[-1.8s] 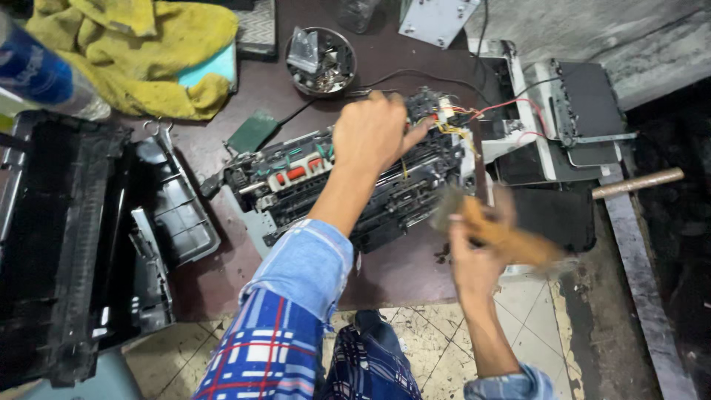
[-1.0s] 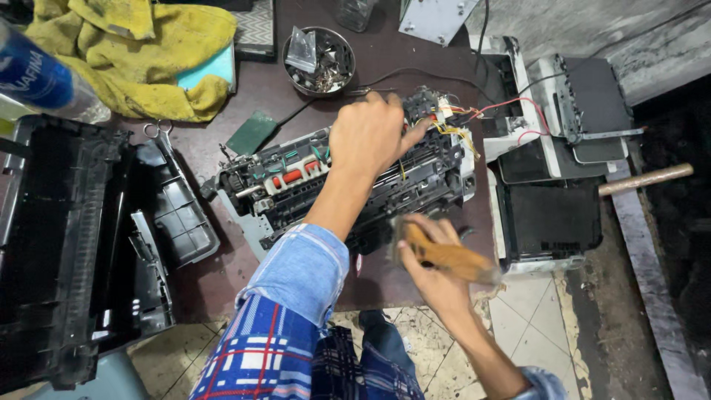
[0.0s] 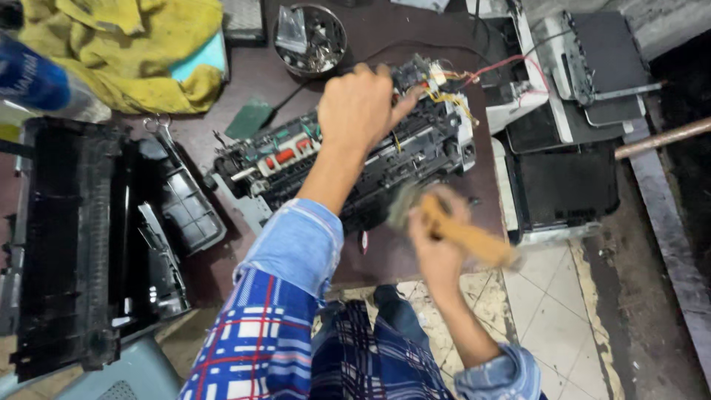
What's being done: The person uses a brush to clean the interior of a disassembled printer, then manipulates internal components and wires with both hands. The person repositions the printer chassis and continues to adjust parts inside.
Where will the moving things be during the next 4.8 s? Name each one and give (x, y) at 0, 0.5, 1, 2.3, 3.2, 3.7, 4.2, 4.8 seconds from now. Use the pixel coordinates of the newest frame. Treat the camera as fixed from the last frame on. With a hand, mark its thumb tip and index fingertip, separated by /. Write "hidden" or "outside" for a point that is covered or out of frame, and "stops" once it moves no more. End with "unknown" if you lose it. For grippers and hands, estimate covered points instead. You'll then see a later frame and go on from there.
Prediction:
wooden-handled paint brush: (455, 230) (403, 263) (399, 249) (543, 131) (553, 78) (522, 56) (554, 35) (553, 62)
printer chassis with rollers and wires: (349, 153) (361, 159) (352, 157) (348, 156) (350, 164) (346, 168) (346, 166) (343, 162)
left hand: (425, 92)/(379, 85) (416, 126)/(390, 76) (407, 114)/(387, 63) (405, 115)/(383, 60) (397, 99)/(382, 68) (391, 88)/(380, 76) (392, 91)/(382, 78) (395, 96)/(383, 83)
right hand: (413, 213)/(433, 195) (368, 236)/(383, 213) (369, 233)/(393, 207) (488, 139)/(498, 110) (502, 73)/(517, 54) (477, 74)/(491, 48) (497, 46)/(511, 33) (560, 29)/(603, 37)

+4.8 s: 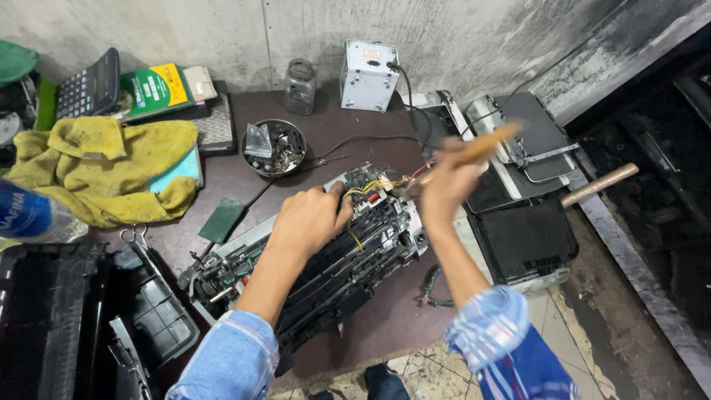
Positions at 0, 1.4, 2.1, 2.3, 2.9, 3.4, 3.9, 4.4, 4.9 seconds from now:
wooden-handled paint brush: (464, 156) (443, 155) (379, 262) (358, 295) (372, 261) (377, 272) (443, 207) (310, 305) (369, 339)
left hand: (347, 198)/(336, 187) (348, 197)/(337, 185) (356, 191)/(335, 174) (354, 188)/(330, 168) (346, 186)/(323, 169) (342, 182)/(324, 171) (354, 218)/(326, 172) (369, 216)/(341, 172) (368, 218)/(338, 172)
right hand: (460, 135)/(496, 133) (417, 172)/(433, 170) (331, 262)/(342, 248) (313, 288)/(323, 275) (357, 252)/(365, 239) (353, 264)/(370, 245) (392, 225)/(401, 218) (301, 294)/(315, 272) (336, 337)/(347, 319)

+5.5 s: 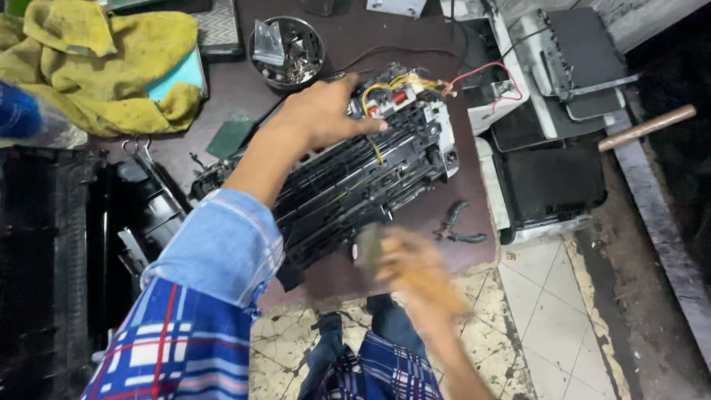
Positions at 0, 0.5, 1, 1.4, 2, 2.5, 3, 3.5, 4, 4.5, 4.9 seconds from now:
wooden-handled paint brush: (411, 272) (459, 234) (430, 240) (466, 210) (409, 240) (394, 240) (483, 189) (448, 148) (459, 155) (455, 242) (461, 223)
printer chassis with rollers and wires: (331, 178) (325, 180) (329, 182) (333, 180) (334, 173) (328, 177) (326, 181) (326, 171) (330, 162) (329, 165) (335, 166)
right hand: (408, 255)/(393, 227) (432, 221)/(435, 199) (416, 224)/(420, 204) (417, 207)/(439, 198) (380, 220)/(379, 217) (373, 228)/(398, 217) (456, 199)/(460, 173) (439, 174)/(431, 157) (444, 179)/(438, 163) (433, 229)/(436, 210) (438, 218)/(440, 194)

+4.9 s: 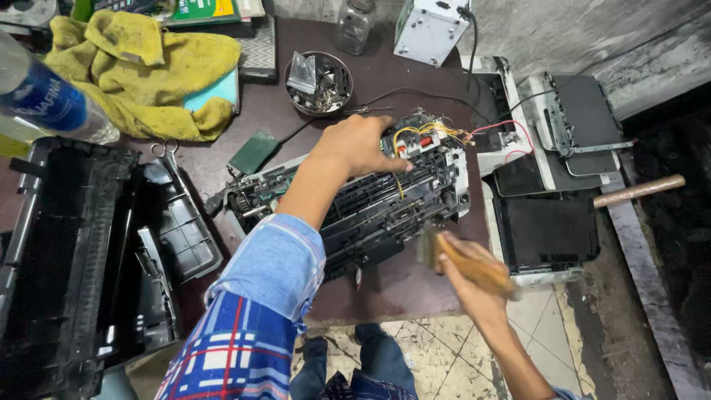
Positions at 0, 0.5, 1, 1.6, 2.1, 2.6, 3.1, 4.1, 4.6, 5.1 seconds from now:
wooden-handled paint brush: (467, 264) (460, 253) (503, 261) (461, 278) (473, 252) (456, 274) (468, 224) (429, 287) (463, 246) (457, 245)
right hand: (445, 257)/(449, 235) (436, 254)/(436, 233) (480, 244)/(480, 235) (425, 261)/(436, 239) (427, 251)/(437, 231) (420, 258)/(428, 238) (436, 235)/(431, 226) (420, 258)/(415, 239) (419, 248)/(423, 231) (415, 257)/(416, 235)

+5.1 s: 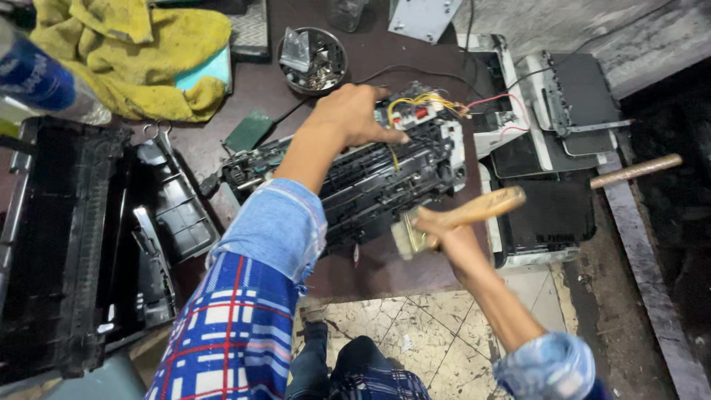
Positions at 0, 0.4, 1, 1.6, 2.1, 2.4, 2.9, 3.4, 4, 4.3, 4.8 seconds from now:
wooden-handled paint brush: (458, 218) (443, 246) (426, 274) (468, 244) (508, 225) (541, 179) (474, 108) (421, 226) (372, 260) (329, 278) (394, 259)
left hand: (402, 146)/(383, 92) (401, 145)/(381, 91) (404, 143)/(382, 90) (396, 139)/(377, 88) (391, 141)/(372, 89) (387, 142)/(369, 91) (391, 146)/(372, 95) (390, 147)/(365, 97) (393, 142)/(365, 98) (396, 144)/(368, 99) (395, 144)/(374, 99)
right hand: (416, 231)/(417, 209) (413, 234)/(424, 217) (388, 251)/(395, 243) (451, 214)/(467, 203) (479, 203)/(487, 195) (496, 160)/(502, 145) (455, 115)/(459, 92) (388, 207)/(394, 189) (350, 218)/(351, 212) (316, 253)/(312, 242) (340, 259)/(348, 247)

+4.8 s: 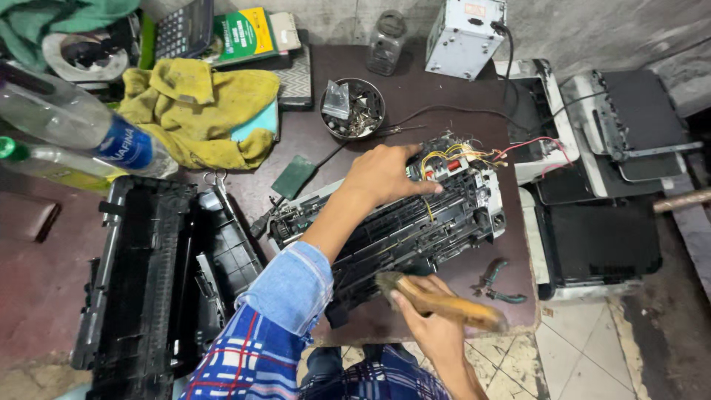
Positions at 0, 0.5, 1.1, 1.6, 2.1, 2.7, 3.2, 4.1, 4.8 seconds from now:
wooden-handled paint brush: (440, 303) (389, 337) (404, 327) (417, 295) (450, 282) (401, 362) (428, 329) (417, 303) (417, 327)
right hand: (387, 301)/(395, 289) (371, 315)/(376, 300) (372, 308)/(383, 295) (395, 302)/(388, 299) (395, 301)/(398, 282) (378, 350)/(378, 338) (388, 334)/(390, 318) (382, 319)/(383, 305) (390, 315)/(394, 309)

